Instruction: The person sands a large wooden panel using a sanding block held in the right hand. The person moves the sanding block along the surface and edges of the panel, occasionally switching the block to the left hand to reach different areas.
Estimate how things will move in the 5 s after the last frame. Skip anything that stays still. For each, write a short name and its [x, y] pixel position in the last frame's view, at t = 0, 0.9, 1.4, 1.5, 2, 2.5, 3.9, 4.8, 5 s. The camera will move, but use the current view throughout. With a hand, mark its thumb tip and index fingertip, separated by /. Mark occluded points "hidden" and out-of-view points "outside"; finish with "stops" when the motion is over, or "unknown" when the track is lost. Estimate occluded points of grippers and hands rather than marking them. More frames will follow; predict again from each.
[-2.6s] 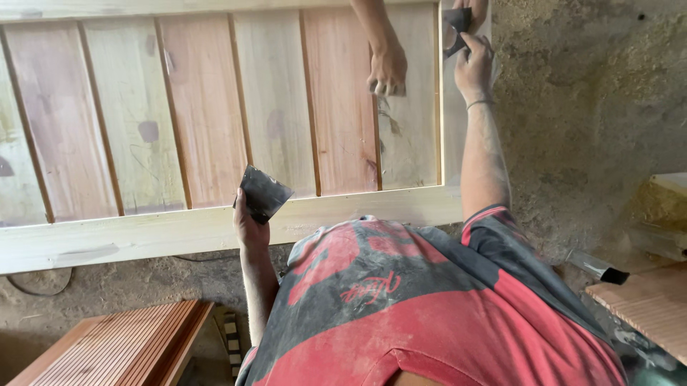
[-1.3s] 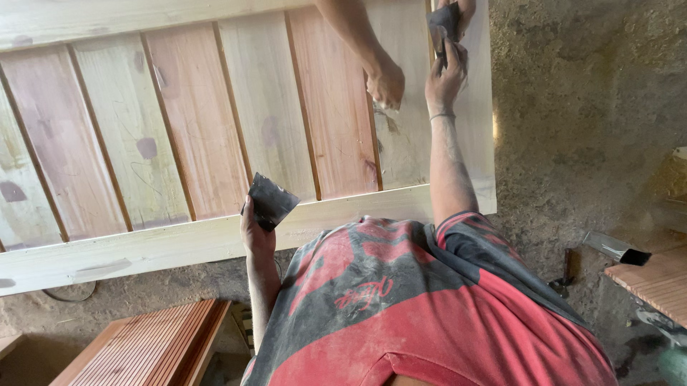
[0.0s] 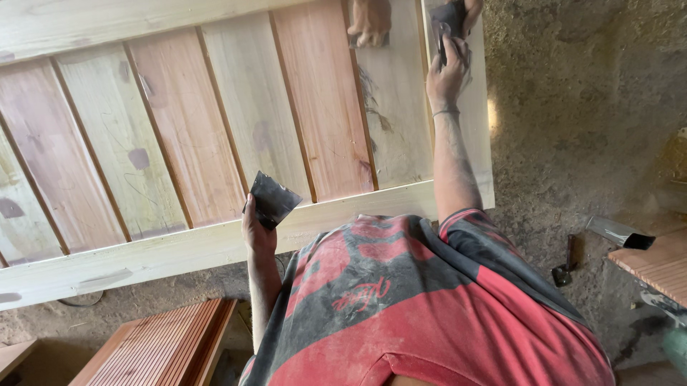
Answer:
wide dark metal putty plate: [274, 199] [320, 155] [424, 100] [421, 106] [366, 150] [349, 200] [276, 311] [322, 308] [327, 307]
small metal putty scraper: [442, 43] [426, 70] [448, 123] [441, 130] [414, 171] [383, 223] [332, 208] [333, 183] [349, 183]
left hand: [248, 198]/[257, 190] [297, 146]/[308, 139] [400, 82]/[421, 80] [395, 92]/[417, 90] [325, 146]/[346, 132] [327, 198]/[341, 203] [252, 327]/[268, 312] [304, 331]/[313, 311] [310, 329]/[317, 309]
right hand: [441, 55]/[445, 34] [430, 68]/[420, 60] [455, 126]/[442, 108] [450, 139]/[434, 119] [418, 173]/[403, 165] [390, 236]/[373, 224] [337, 215]/[327, 209] [346, 196]/[341, 197] [364, 193]/[355, 195]

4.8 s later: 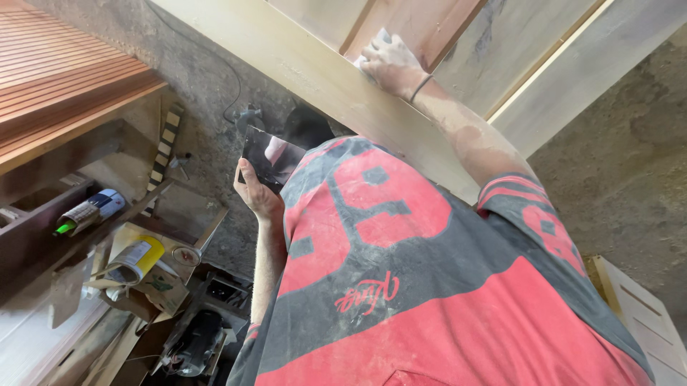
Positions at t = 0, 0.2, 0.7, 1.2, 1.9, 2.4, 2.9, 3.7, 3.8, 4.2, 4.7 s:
wide dark metal putty plate: [272, 157] [278, 159] [286, 162] [294, 159] [278, 135] [287, 145] [312, 157] [330, 152] [329, 151] [349, 135] [417, 137]
small metal putty scraper: [375, 49] [389, 65] [419, 87] [420, 99] [417, 114] [423, 105] [429, 96] [474, 127] [475, 126] [477, 131] [450, 183]
left hand: [237, 161]/[259, 152] [245, 165]/[266, 153] [254, 167]/[274, 156] [260, 162]/[280, 153] [245, 130]/[266, 127] [251, 144]/[275, 143] [282, 155]/[301, 150] [302, 147]/[319, 145] [299, 149]/[317, 147] [317, 126]/[331, 121] [388, 114]/[411, 111]
right hand: [374, 77]/[368, 72] [392, 90]/[383, 84] [419, 109]/[408, 99] [431, 110]/[416, 101] [414, 123]/[413, 106] [431, 112]/[419, 103] [430, 123]/[420, 110] [475, 148]/[461, 139] [477, 150]/[463, 141] [486, 143]/[470, 127] [450, 199]/[448, 181]

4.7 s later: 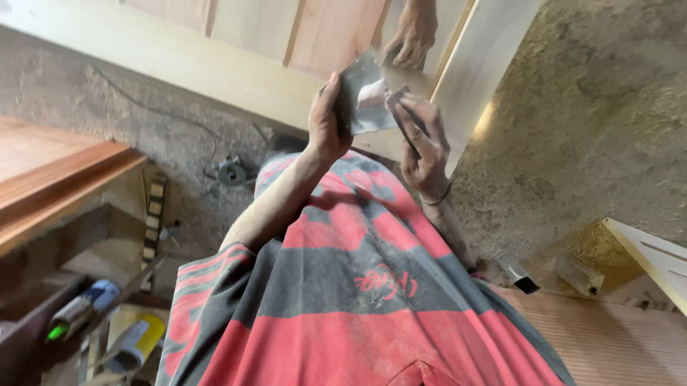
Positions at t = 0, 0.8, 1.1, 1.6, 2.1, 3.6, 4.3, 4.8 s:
wide dark metal putty plate: [366, 94] [286, 101] [249, 113] [242, 107] [228, 98] [209, 99] [218, 104] [278, 109]
small metal putty scraper: [401, 112] [335, 153] [388, 130] [387, 125] [384, 132] [336, 146] [380, 167] [373, 157]
left hand: [332, 78]/[353, 73] [256, 83]/[275, 93] [218, 99]/[232, 103] [210, 95]/[223, 97] [194, 81]/[215, 88] [174, 81]/[198, 86] [185, 84]/[209, 87] [246, 87]/[259, 86]
right hand: [408, 130]/[397, 108] [341, 164]/[330, 148] [381, 141]/[383, 124] [381, 138]/[381, 121] [384, 133]/[380, 123] [333, 156]/[332, 137] [375, 173]/[376, 158] [372, 165]/[374, 147]

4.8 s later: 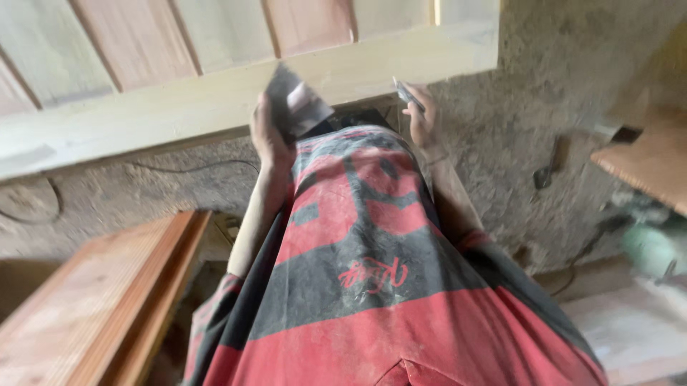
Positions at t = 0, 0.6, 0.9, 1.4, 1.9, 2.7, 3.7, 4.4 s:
wide dark metal putty plate: [296, 103] [325, 59] [319, 51] [219, 116] [161, 128] [139, 154] [114, 184] [18, 169]
small metal putty scraper: [408, 94] [395, 58] [368, 53] [342, 73] [327, 66] [323, 68] [262, 85] [183, 100]
left hand: [259, 101]/[268, 93] [284, 52]/[304, 43] [293, 52]/[311, 61] [186, 133]/[198, 116] [121, 138]/[140, 124] [100, 164]/[120, 150] [75, 195]/[98, 181] outside
right hand: [411, 102]/[404, 84] [404, 76]/[380, 55] [367, 91]/[351, 72] [342, 90]/[329, 73] [324, 85]/[314, 63] [321, 75]/[312, 68] [264, 89]/[254, 80] [181, 117]/[169, 95]

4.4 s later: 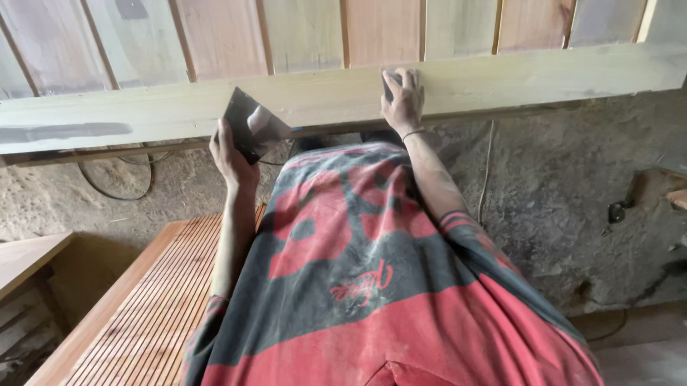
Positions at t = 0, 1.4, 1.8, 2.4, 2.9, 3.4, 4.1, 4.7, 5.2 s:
wide dark metal putty plate: [254, 124] [198, 131] [184, 142] [83, 140] [82, 144] [41, 148] [36, 164] outside outside
small metal putty scraper: [395, 81] [326, 85] [313, 89] [243, 98] [246, 95] [181, 107] [167, 89] [104, 112] [108, 109]
left hand: [219, 128]/[223, 120] [157, 130]/[169, 124] [141, 147]/[157, 135] [35, 143]/[60, 131] [34, 141]/[57, 134] outside/[18, 139] outside/[11, 166] outside outside
right hand: [384, 98]/[384, 75] [319, 106]/[314, 80] [311, 96]/[307, 90] [237, 114]/[230, 91] [243, 112]/[232, 90] [184, 121]/[169, 102] [162, 112]/[153, 89] [102, 127]/[89, 104] [108, 121]/[100, 106]

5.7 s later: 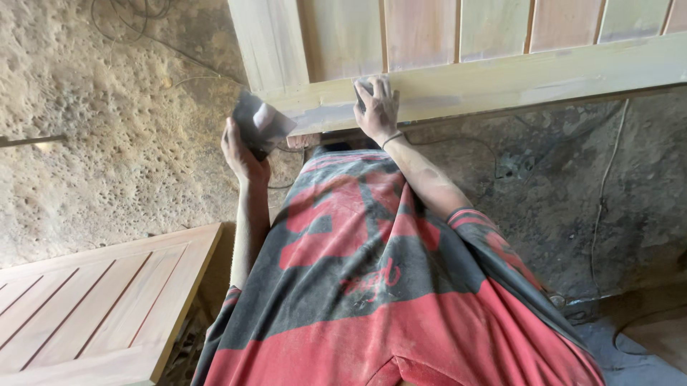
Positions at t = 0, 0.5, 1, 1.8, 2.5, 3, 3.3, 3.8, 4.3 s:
wide dark metal putty plate: [262, 124] [247, 138] [305, 133] [223, 118] [123, 148] [129, 134] [144, 129] [164, 124] [135, 137]
small metal putty scraper: [367, 90] [361, 91] [355, 137] [271, 159] [278, 99] [280, 92] [294, 94] [307, 96] [320, 95]
left hand: [227, 122]/[238, 112] [212, 141]/[224, 129] [273, 139]/[291, 134] [188, 123]/[212, 126] [84, 151]/[112, 152] [87, 132]/[114, 125] [102, 127]/[121, 120] [120, 125]/[134, 121] [91, 136]/[108, 130]
right hand: [358, 103]/[357, 84] [350, 106]/[350, 83] [360, 158]/[340, 143] [278, 173]/[264, 160] [269, 115]/[263, 96] [276, 106]/[271, 91] [293, 105]/[288, 92] [304, 108]/[297, 86] [318, 101]/[313, 88]

